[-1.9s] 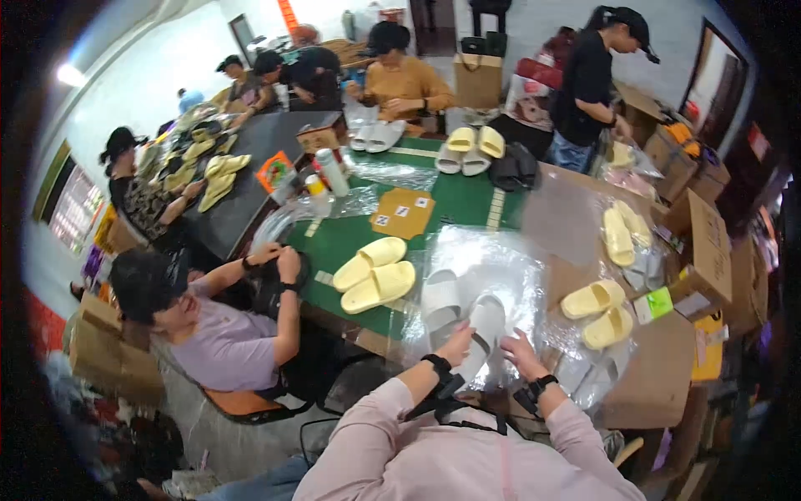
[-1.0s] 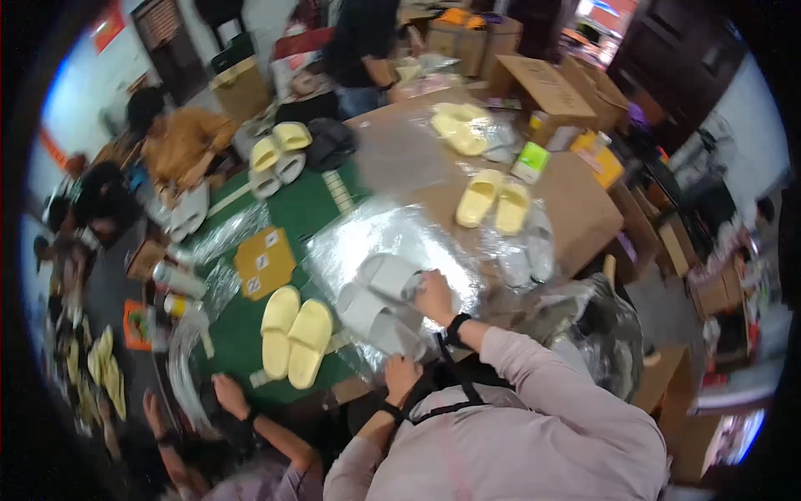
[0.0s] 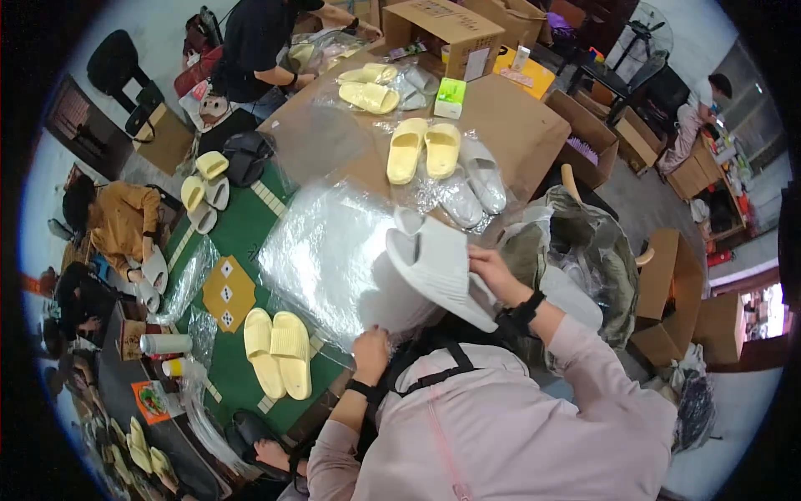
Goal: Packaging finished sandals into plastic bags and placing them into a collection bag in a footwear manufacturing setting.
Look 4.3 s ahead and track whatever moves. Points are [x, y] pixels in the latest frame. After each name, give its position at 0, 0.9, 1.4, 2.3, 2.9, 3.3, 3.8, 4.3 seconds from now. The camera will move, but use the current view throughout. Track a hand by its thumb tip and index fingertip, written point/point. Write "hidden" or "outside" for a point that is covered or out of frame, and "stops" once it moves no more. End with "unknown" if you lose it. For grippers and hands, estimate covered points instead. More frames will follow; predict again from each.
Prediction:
pair of grey sandals: [438, 267] [442, 311] [454, 296] [437, 238] [462, 225] [481, 215] [509, 201] [678, 259]
clear plastic bag: [340, 263] [348, 257] [349, 253] [398, 221] [419, 209] [434, 201] [456, 189] [633, 260]
left hand: [386, 339]/[386, 335] [374, 301]/[374, 295] [380, 299]/[380, 290] [405, 283]/[411, 268] [340, 219]/[346, 210] [326, 210]/[331, 204] [343, 136]/[347, 133] [552, 370]/[566, 380]
right hand: [467, 264]/[453, 257] [452, 305]/[454, 310] [446, 303]/[456, 304] [378, 262]/[386, 252] [364, 236]/[362, 214] [424, 214]/[424, 198] [467, 161]/[455, 165] [536, 335]/[551, 312]

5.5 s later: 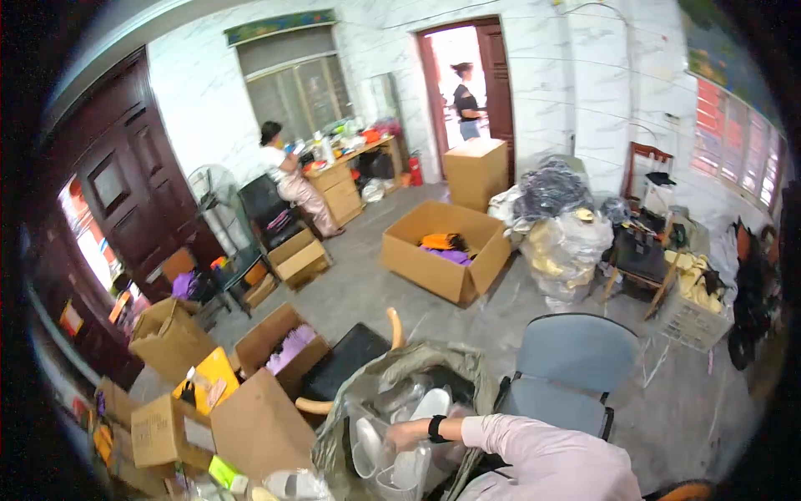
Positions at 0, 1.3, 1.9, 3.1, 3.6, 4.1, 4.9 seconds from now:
pair of grey sandals: [388, 453] [395, 476] [395, 476] [395, 476] hidden hidden hidden
clear plastic bag: [388, 453] [403, 470] [403, 470] [403, 470] hidden hidden hidden
large green woven sack: [403, 413] [413, 445] [404, 442] [403, 462] [401, 480] [411, 426] [393, 432]
bundle of bagged yellow and grey sandals: [288, 488] [288, 488] [288, 488] outside [360, 426] [408, 432] [387, 444]
left hand: [420, 482]/[420, 486] outside [440, 490]/[439, 494] outside outside outside [427, 498]/[425, 497]
right hand: [394, 451]/[396, 447] [497, 373]/[504, 371] [279, 483]/[283, 473] [299, 470]/[291, 469] [417, 383]/[404, 376] [429, 437]/[421, 429] [440, 471]/[447, 468]

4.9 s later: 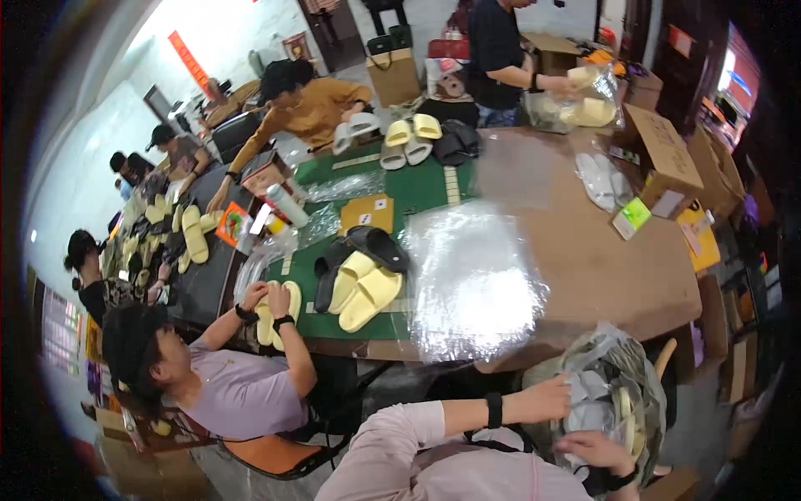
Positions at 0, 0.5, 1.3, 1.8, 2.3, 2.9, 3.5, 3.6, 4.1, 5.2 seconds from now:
large green woven sack: [598, 403] [615, 397] stops
pair of black sandals: [357, 257] [357, 257] [365, 252] [406, 243] [485, 273] [485, 270] [492, 334] [493, 337] [503, 351] [505, 319]
clear plastic bag: [476, 282] [476, 282] [476, 282] [476, 282] [476, 282] [476, 282] [472, 264] stops
left hand: [550, 412]/[552, 410] [437, 299]/[428, 280] [352, 292]/[326, 287] [402, 295]/[375, 283] [461, 324]/[449, 307] [457, 351]/[469, 332] [448, 306]/[450, 308] [445, 301]/[445, 305] [457, 299]/[458, 309] [450, 281]/[450, 268]
right hand: [567, 446]/[560, 449] [503, 407]/[514, 397] [408, 261]/[417, 270] [450, 273]/[452, 274] [490, 296]/[488, 284] [491, 276]/[491, 275] [527, 346]/[511, 341] [520, 353]/[505, 351] [518, 365]/[502, 361] [505, 331]/[503, 329]

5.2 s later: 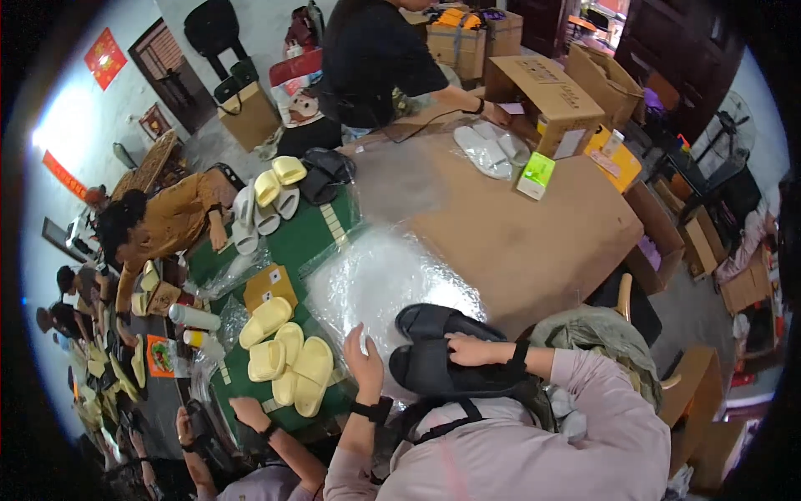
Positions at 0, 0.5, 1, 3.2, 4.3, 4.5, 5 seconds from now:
pair of black sandals: [444, 351] [430, 340] [440, 339] [453, 329] [440, 336] [432, 356] [434, 363]
left hand: [371, 343]/[366, 329] [256, 375]/[247, 367] [242, 399]/[247, 384] unknown
right hand: [451, 359]/[448, 354] [426, 351]/[430, 344] [439, 345]/[445, 337] [452, 327]/[451, 311] [464, 346]/[451, 335] [455, 360]/[440, 351] [452, 364]/[439, 358]

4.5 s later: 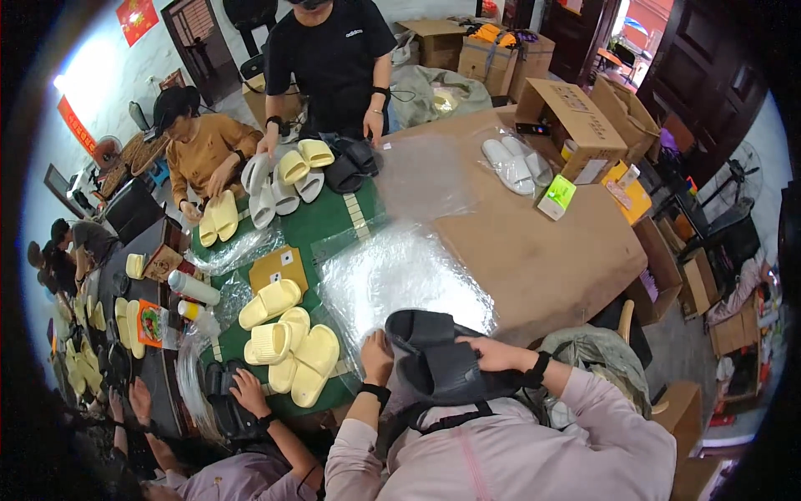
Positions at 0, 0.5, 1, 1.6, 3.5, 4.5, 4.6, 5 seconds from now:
pair of black sandals: [444, 357] [446, 364] [448, 330] [403, 296] [593, 447] [589, 434] [574, 409] [570, 422]
clear plastic bag: [403, 294] [403, 294] [404, 302] [403, 303] [584, 440] [589, 432] [572, 405] [567, 419]
left hand: [390, 345]/[386, 339] [390, 350]/[385, 334] [397, 347]/[401, 327] [432, 383]/[444, 361] [534, 459]/[525, 449] [549, 438]/[551, 431] [448, 349]/[442, 336] [278, 322]/[252, 310]
right hand: [468, 363]/[453, 353] [463, 366]/[450, 359] [456, 347]/[459, 342] [395, 318]/[403, 309] [595, 436]/[590, 436] [560, 429]/[558, 435] [559, 430]/[568, 434] [597, 428]/[591, 438]

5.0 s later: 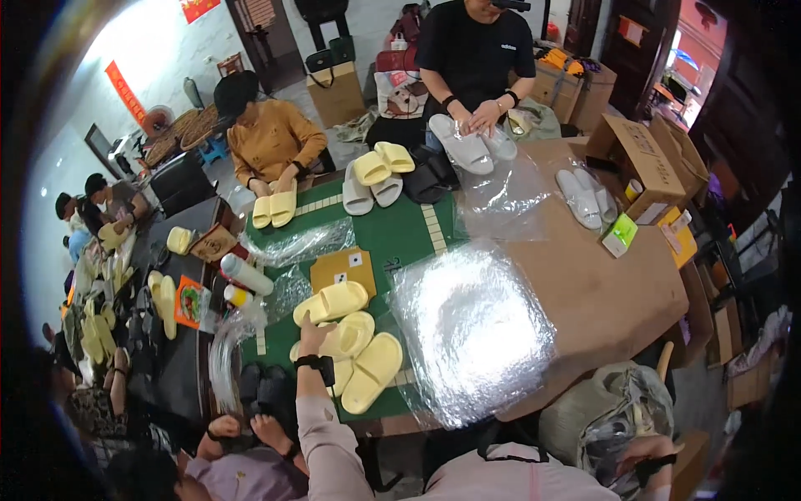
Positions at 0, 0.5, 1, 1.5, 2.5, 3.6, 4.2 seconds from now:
pair of yellow sandals: [328, 316] [339, 304] [444, 323] [491, 346] [539, 378] [526, 414] [520, 381]
clear plastic bag: [473, 332] [473, 332] [473, 332] [473, 332] [470, 330] [480, 321] [487, 323]
left hand: [335, 322]/[307, 306] [326, 291]/[326, 290] [430, 328]/[445, 318] [459, 388]/[452, 385] [465, 387]/[458, 386] [461, 376]/[457, 377] [506, 387]/[508, 377]
right hand: [631, 457]/[622, 466] [605, 406]/[600, 404] [515, 379]/[509, 370] [503, 381]/[502, 379] [560, 380]/[548, 374] [545, 411]/[532, 411] [527, 401]/[523, 392]

